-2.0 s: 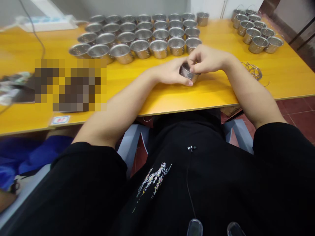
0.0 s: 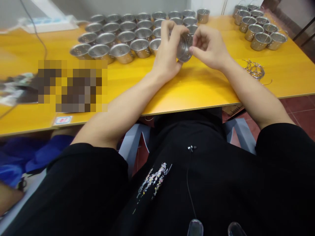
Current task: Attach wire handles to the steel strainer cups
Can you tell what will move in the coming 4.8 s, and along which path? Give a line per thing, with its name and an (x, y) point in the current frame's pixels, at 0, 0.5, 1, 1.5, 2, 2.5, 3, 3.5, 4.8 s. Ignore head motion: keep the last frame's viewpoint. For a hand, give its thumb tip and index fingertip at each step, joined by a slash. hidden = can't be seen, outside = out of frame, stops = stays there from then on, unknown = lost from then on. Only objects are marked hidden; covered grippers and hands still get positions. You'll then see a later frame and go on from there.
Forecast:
steel strainer cup: (185, 48) (184, 45) (184, 45) (186, 47) (184, 53) (185, 51) (186, 51) (186, 52) (186, 56)
left hand: (188, 67)/(194, 22) (188, 52)/(188, 27) (207, 75)/(211, 51) (187, 56)/(192, 31) (183, 76)/(203, 30) (184, 73)/(199, 31) (185, 70)/(200, 37) (183, 72)/(198, 37) (185, 71)/(195, 47)

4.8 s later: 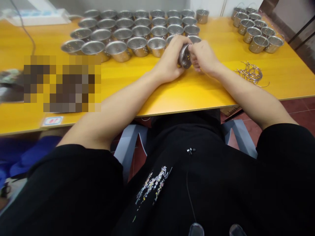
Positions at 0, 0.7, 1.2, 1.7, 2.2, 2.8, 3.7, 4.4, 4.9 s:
steel strainer cup: (185, 56) (185, 55) (186, 55) (186, 55) (185, 56) (184, 59) (186, 68) stops
left hand: (184, 71)/(194, 48) (184, 72)/(198, 43) (188, 69)/(200, 41) (190, 69)/(197, 43) (195, 73)/(194, 44) (194, 70)/(194, 53) (194, 68)/(189, 63) (193, 67)/(190, 63) (192, 67)/(190, 62)
right hand: (180, 47)/(197, 53) (180, 43)/(198, 54) (182, 43)/(198, 53) (182, 45)/(197, 55) (181, 48)/(191, 51) (179, 55)/(189, 51) (178, 56)/(189, 58) (178, 55)/(190, 61) (177, 57)/(190, 61)

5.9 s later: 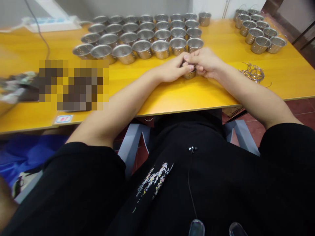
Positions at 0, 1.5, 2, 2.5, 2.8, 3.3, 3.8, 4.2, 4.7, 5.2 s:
right hand: (175, 59)/(188, 63) (178, 58)/(191, 64) (180, 64)/(193, 66) (182, 63)/(190, 65) (182, 61)/(191, 64) (182, 61)/(192, 64) (183, 65)/(188, 65) (182, 62)/(189, 64) (183, 64)/(191, 63) (181, 62)/(189, 65)

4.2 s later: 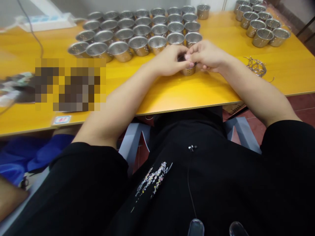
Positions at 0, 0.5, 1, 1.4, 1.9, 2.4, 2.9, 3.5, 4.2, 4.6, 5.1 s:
steel strainer cup: (187, 66) (186, 65) (186, 65) (186, 62) (184, 61) (185, 60) (180, 49) (181, 51) (182, 52) (185, 55) (182, 52)
thin wire handle: hidden hidden hidden (187, 59) (186, 58) (186, 57) (192, 48) (199, 47) (191, 51) (194, 47) (190, 47)
left hand: (195, 66)/(191, 63) (194, 65)/(193, 61) (193, 67)/(195, 59) (192, 76)/(197, 55) (195, 74)/(193, 60) (192, 73)/(196, 51) (184, 65)/(183, 36) (187, 66)/(187, 42) (186, 68)/(188, 41) (188, 71)/(190, 48) (188, 69)/(187, 46)
right hand: (180, 58)/(188, 60) (181, 60)/(189, 59) (179, 58)/(188, 61) (186, 62)/(188, 58) (181, 60)/(188, 55) (182, 56)/(188, 54) (191, 46)/(192, 50) (189, 23)/(198, 45) (189, 39)/(195, 44) (183, 15)/(198, 39) (182, 35)/(197, 55)

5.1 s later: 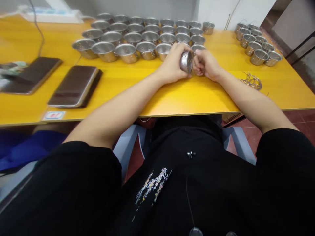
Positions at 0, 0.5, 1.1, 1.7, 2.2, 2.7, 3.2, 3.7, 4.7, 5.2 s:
steel strainer cup: (187, 62) (186, 63) (187, 63) (187, 64) (188, 64) (187, 64) (187, 64) (188, 64) (217, 54) (226, 48)
thin wire handle: (194, 59) (193, 61) (194, 61) (192, 63) (193, 63) (191, 65) (192, 63) (192, 61) (220, 44) hidden
left hand: (191, 78)/(192, 57) (194, 76)/(192, 60) (196, 77)/(191, 58) (194, 78)/(193, 57) (194, 81)/(201, 49) (191, 81)/(199, 53) (193, 80)/(199, 52) (194, 80)/(201, 48) (201, 77)/(193, 54) (194, 78)/(193, 55)
right hand: (188, 48)/(200, 66) (188, 51)/(198, 69) (187, 55)/(200, 67) (187, 58)/(200, 68) (185, 62)/(201, 71) (186, 67)/(199, 70) (187, 65)/(200, 69) (185, 61)/(198, 67) (222, 45)/(218, 47) unknown

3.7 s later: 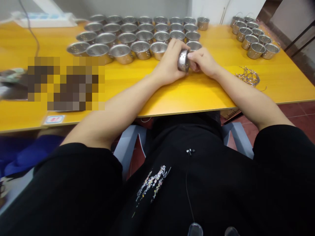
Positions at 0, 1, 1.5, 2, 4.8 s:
steel strainer cup: (184, 60) (214, 48) (222, 42) (232, 35) hidden
thin wire handle: (188, 57) (216, 38) hidden hidden hidden
steel strainer cup: (203, 24) (203, 24) (203, 24) (203, 24) (207, 33)
left hand: (190, 77)/(196, 43) (197, 74)/(189, 50) (191, 75)/(189, 51) (190, 76)/(189, 56) (191, 80)/(193, 72)
right hand: (180, 57)/(194, 64) (218, 39)/(214, 41) unknown

